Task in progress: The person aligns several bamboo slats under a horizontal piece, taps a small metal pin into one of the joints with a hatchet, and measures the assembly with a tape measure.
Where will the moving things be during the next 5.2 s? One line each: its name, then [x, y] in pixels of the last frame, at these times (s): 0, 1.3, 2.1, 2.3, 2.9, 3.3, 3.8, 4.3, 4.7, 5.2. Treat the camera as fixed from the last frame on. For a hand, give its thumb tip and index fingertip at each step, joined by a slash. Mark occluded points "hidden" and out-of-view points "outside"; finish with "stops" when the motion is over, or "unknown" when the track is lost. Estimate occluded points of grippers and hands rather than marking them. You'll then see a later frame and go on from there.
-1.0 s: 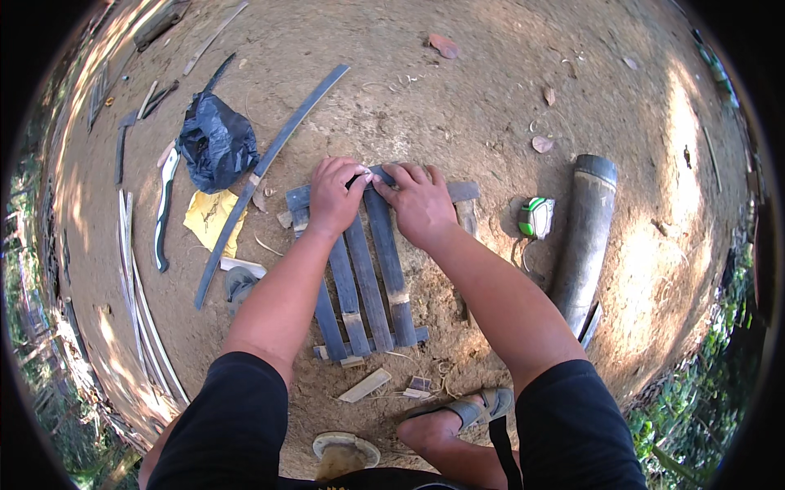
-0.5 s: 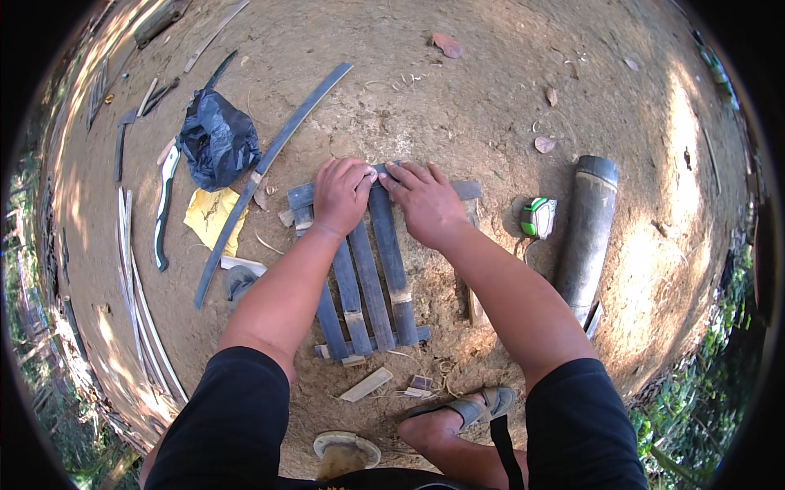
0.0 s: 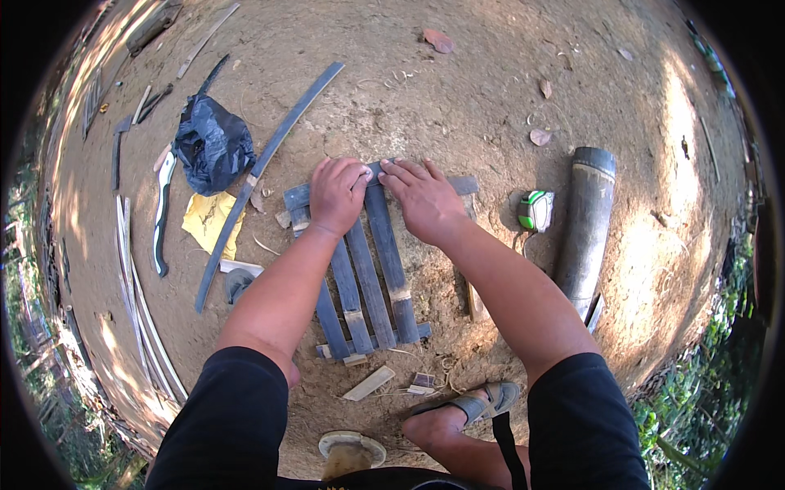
wooden-handled hatchet: [469, 212] [426, 206] [423, 207] [417, 213] [417, 212] [423, 207] [431, 200] [425, 198] [416, 209] [419, 195]
left hand: [367, 175]/[363, 171] [377, 176]/[375, 173] [377, 176]/[375, 174] [377, 177]/[374, 175] [377, 177]/[375, 174] [380, 178]/[376, 176] [378, 175]/[376, 174] [379, 182]/[379, 174] [370, 177]/[365, 167] [369, 176]/[364, 169]
right hand: [407, 195]/[384, 173] [432, 270]/[440, 236] [429, 271]/[436, 239] [430, 270]/[434, 237] [431, 270]/[438, 236] [431, 273]/[438, 239] [428, 268]/[436, 232] [430, 257]/[440, 225] [422, 266]/[431, 236] [418, 260]/[430, 228]

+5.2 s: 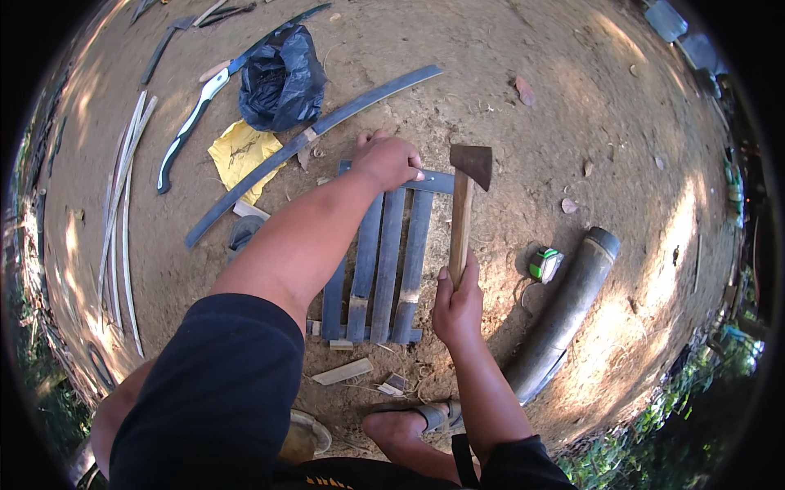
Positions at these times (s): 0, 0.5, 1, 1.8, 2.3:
wooden-handled hatchet: [461, 214] [498, 233] [449, 231] [486, 276] [486, 276]
green tape measure: [545, 263] [545, 263] [545, 263] [545, 263] [519, 267]
left hand: [419, 179]/[414, 170] [423, 180]/[418, 173] [421, 181]/[416, 173] [414, 176]/[416, 161] [418, 283]/[419, 260]
right hand: [444, 271]/[462, 247] [459, 275]/[478, 254] [439, 278]/[453, 256] [508, 277]/[543, 263] [499, 281]/[539, 253]

